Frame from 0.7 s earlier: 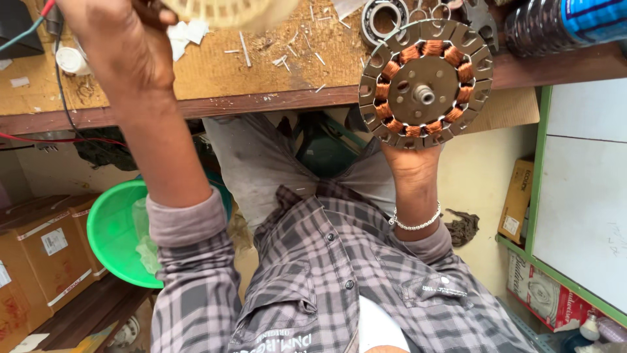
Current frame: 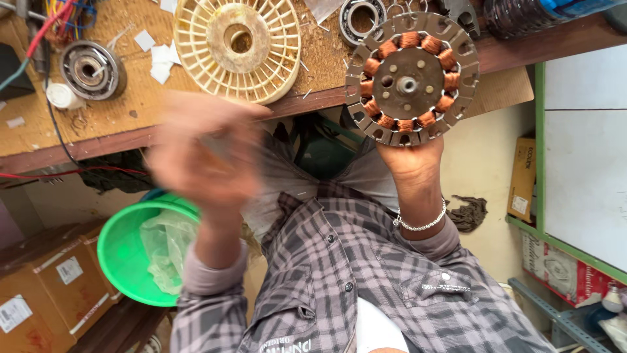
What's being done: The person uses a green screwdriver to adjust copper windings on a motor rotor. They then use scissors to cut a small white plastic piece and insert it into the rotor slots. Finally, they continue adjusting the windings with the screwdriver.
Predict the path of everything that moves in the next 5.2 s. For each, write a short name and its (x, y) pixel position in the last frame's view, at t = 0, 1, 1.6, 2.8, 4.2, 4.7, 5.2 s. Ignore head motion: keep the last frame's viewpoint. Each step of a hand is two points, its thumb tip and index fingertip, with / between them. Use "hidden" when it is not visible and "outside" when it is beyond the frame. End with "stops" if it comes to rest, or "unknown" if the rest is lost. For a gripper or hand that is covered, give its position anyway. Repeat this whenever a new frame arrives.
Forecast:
copper-wound motor rotor with steel shaft: (410, 80) (383, 55) (409, 50) (434, 75) (207, 50) (206, 17) (206, 17)
left hand: (241, 102)/(236, 97) (409, 98)/(401, 80) (428, 84)/(419, 70) (408, 109)/(406, 90) (163, 155)/(183, 146) (218, 65)/(227, 42) (198, 63)/(175, 41)
right hand: (438, 83)/(403, 63) (397, 61)/(381, 57) (448, 50)/(414, 40) (510, 100)/(497, 72) outside outside (503, 36)/(485, 40)

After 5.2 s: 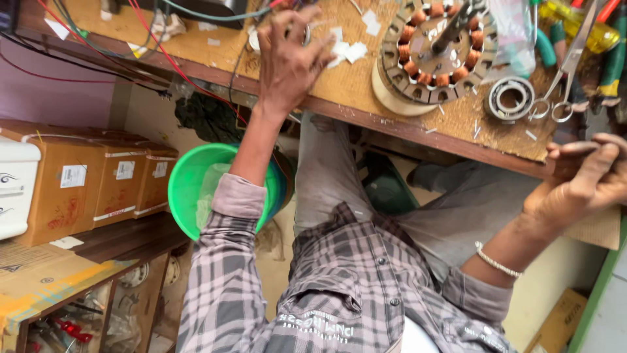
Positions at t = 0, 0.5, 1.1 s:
left hand: (336, 60)/(329, 36) (332, 73)/(318, 43) (294, 129)/(297, 124)
right hand: (608, 156)/(588, 152) (610, 188)/(588, 184) (490, 180)/(483, 177)

